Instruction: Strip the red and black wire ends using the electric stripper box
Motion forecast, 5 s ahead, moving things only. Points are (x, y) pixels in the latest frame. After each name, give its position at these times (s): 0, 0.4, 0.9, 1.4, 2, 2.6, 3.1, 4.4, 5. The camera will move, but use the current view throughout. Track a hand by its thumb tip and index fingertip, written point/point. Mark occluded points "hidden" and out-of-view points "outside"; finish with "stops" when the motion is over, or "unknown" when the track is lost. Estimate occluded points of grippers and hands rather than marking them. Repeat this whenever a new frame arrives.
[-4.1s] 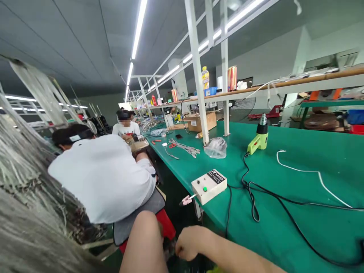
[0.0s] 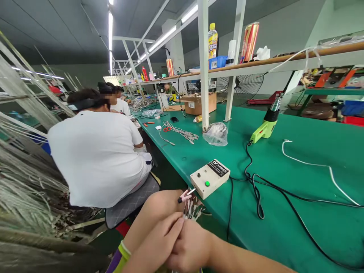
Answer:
grey cable with coloured wire ends: hidden hidden hidden (172, 217) (173, 213) (174, 213) (177, 211) (172, 214) (173, 214)
bundle of grey cables: (193, 212) (196, 220) (200, 230) hidden hidden hidden hidden hidden hidden

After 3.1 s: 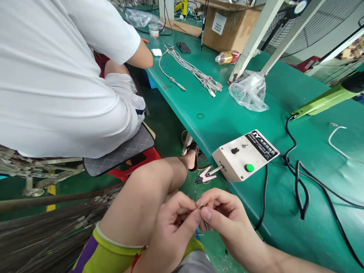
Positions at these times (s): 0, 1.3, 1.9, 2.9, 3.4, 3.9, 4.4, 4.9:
grey cable with coloured wire ends: (201, 209) (190, 207) (187, 202) (183, 189) (186, 189) (186, 188) (182, 196) (198, 209)
left hand: (202, 208)/(198, 222) (196, 202)/(196, 213) (192, 199)/(190, 206) (189, 186)/(186, 194) (191, 186)/(191, 194) (192, 185)/(188, 195) (186, 192)/(187, 200) (197, 208)/(202, 208)
right hand: (198, 209)/(197, 209) (196, 199)/(194, 204) (198, 193)/(199, 204) (212, 172)/(206, 175) (213, 172)/(204, 171) (259, 167)/(262, 200) (250, 187)/(242, 213) (209, 200)/(208, 204)

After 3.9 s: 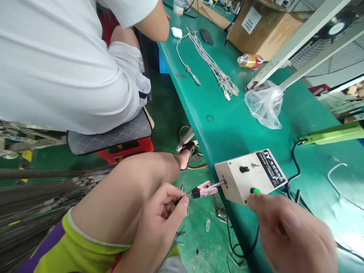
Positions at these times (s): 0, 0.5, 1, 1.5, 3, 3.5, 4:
grey cable with coloured wire ends: (180, 197) (174, 209) (192, 232) (175, 202) (180, 202) (178, 202) (172, 204)
left hand: (187, 196)/(180, 206) (180, 205)/(180, 215) (190, 228)/(197, 235) (183, 198)/(181, 207) (187, 201)/(180, 212) (188, 199)/(181, 210) (177, 202)/(175, 212)
right hand: (282, 206)/(273, 243) (270, 233)/(251, 259) (207, 225)/(203, 226) (216, 186)/(203, 179) unknown

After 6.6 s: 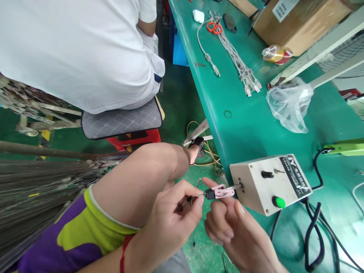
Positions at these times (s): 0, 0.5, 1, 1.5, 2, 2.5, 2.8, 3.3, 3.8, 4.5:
grey cable with coloured wire ends: (190, 199) (191, 199) (191, 221) (206, 234) (209, 237) (208, 234) (207, 233) (207, 231) (204, 222) (200, 222)
left hand: (197, 197)/(199, 204) (196, 198)/(198, 204) (191, 221)/(201, 227) (199, 233)/(215, 245) (203, 251)/(209, 250) (204, 242)/(208, 256) (204, 240)/(210, 255) (201, 236)/(211, 246) (200, 222)/(211, 221) (200, 223)/(206, 225)

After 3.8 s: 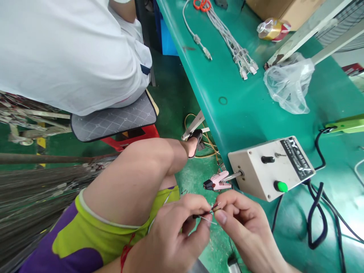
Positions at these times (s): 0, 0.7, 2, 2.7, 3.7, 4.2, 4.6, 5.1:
grey cable with coloured wire ends: (204, 215) (200, 215) (196, 210) (187, 189) (192, 190) (191, 189) (189, 200) (207, 220)
left hand: (200, 214)/(211, 213) (201, 215)/(206, 218) (210, 208)/(194, 211) (204, 185)/(189, 194) (204, 187)/(191, 193) (200, 186)/(189, 192) (197, 197)/(188, 203) (210, 219)/(204, 225)
right hand: (213, 208)/(213, 215) (211, 208)/(209, 213) (214, 201)/(210, 215) (230, 182)/(214, 172) unknown

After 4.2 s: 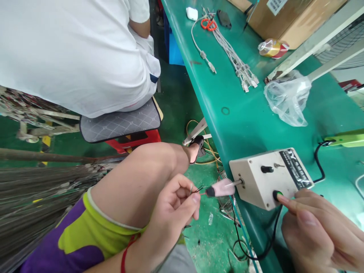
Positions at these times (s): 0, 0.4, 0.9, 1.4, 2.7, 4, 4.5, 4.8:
grey cable with coloured wire ends: (193, 193) (192, 204) (208, 224) (208, 231) (183, 208) (193, 198) stops
left hand: (202, 191)/(191, 197) (200, 202)/(190, 207) (211, 223)/(205, 230) (211, 237)/(217, 237) (188, 208)/(190, 219) (198, 198)/(200, 205) (198, 197)/(199, 206) (197, 198)/(196, 207)

